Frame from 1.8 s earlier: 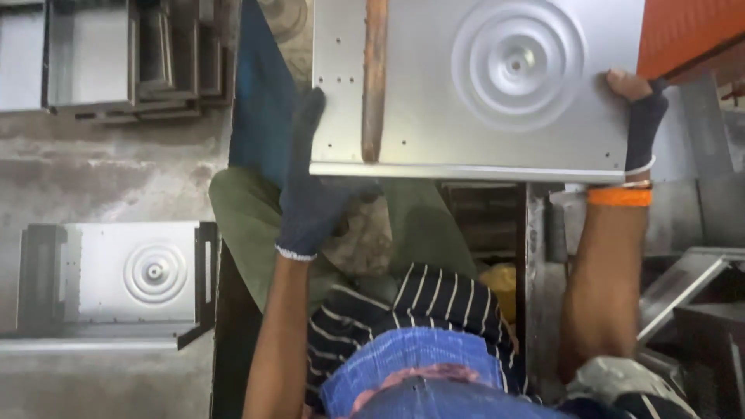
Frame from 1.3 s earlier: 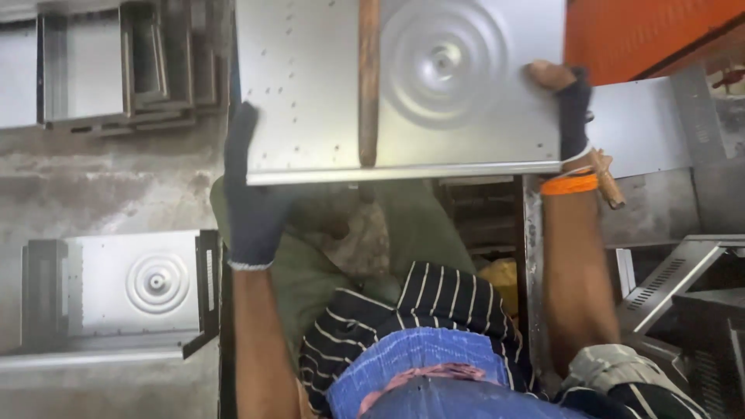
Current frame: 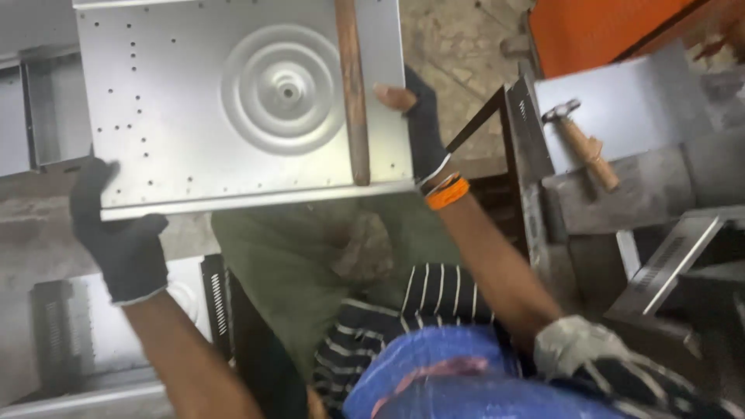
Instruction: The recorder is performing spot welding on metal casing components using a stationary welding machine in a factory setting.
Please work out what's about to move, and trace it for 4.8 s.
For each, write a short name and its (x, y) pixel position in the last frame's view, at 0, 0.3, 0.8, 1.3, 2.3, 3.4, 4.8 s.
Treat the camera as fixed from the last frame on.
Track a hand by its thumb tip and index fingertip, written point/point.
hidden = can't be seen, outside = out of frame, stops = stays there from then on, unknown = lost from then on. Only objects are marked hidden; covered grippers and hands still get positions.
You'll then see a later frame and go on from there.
silver sheet-metal casing: (247, 102) (290, 100) (390, 111) (395, 157) (406, 168) (409, 161) (376, 248)
left hand: (166, 213)/(112, 165) (152, 191)/(148, 168) (290, 167)/(279, 172) (323, 133)/(312, 132) (302, 121)/(313, 117) (305, 115)/(317, 122) (245, 265)/(198, 232)
right hand: (389, 81)/(374, 65) (432, 85)/(416, 69) (476, 146)/(473, 147) (370, 114)/(398, 137) (376, 127)/(406, 140) (380, 116)/(410, 126) (509, 181)/(459, 177)

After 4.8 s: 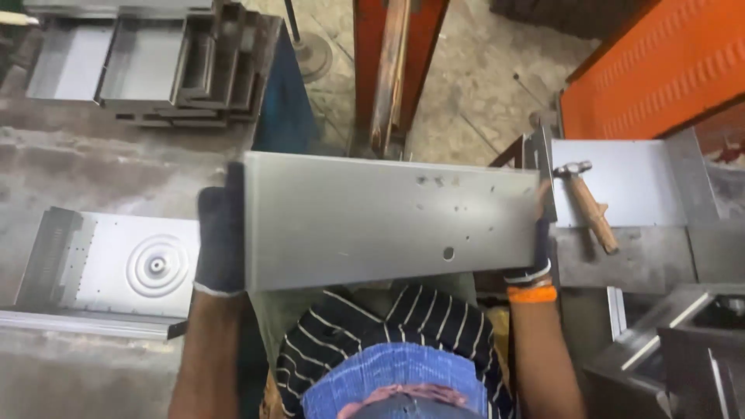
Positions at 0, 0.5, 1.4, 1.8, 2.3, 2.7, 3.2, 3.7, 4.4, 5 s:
silver sheet-metal casing: (390, 221) (322, 185) (300, 131) (292, 130) (288, 132) (294, 131) (298, 132) (316, 97) (318, 101) (307, 132)
left hand: (270, 202)/(238, 160) (397, 198)/(397, 207) (348, 89)/(319, 118) (335, 82)/(308, 108) (334, 84)/(307, 114) (338, 86)/(313, 109) (346, 83)/(313, 112) (360, 54)/(333, 79) (367, 64)/(338, 85) (358, 94)/(328, 119)
right hand: (527, 193)/(480, 183) (412, 160)/(407, 197) (400, 93)/(390, 108) (394, 95)/(384, 96) (401, 95)/(391, 115) (406, 100)/(395, 98) (406, 111)/(406, 104) (417, 62)/(416, 93) (415, 74)/(406, 89) (417, 106)/(408, 121)

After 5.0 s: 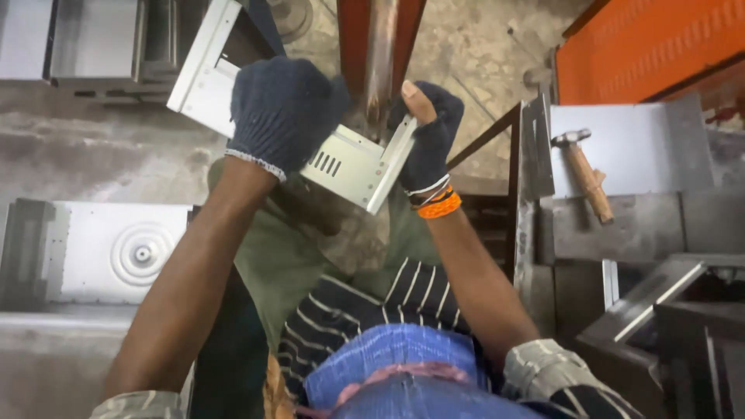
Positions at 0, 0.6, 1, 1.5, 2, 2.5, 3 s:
silver sheet-metal casing: (293, 128) (354, 241) (584, 288) outside outside outside outside
left hand: (345, 80)/(315, 110) (364, 203)/(356, 225) (458, 360)/(437, 318) unknown
right hand: (412, 87)/(403, 105) (476, 134)/(482, 102) outside outside outside outside (419, 209)/(426, 202)

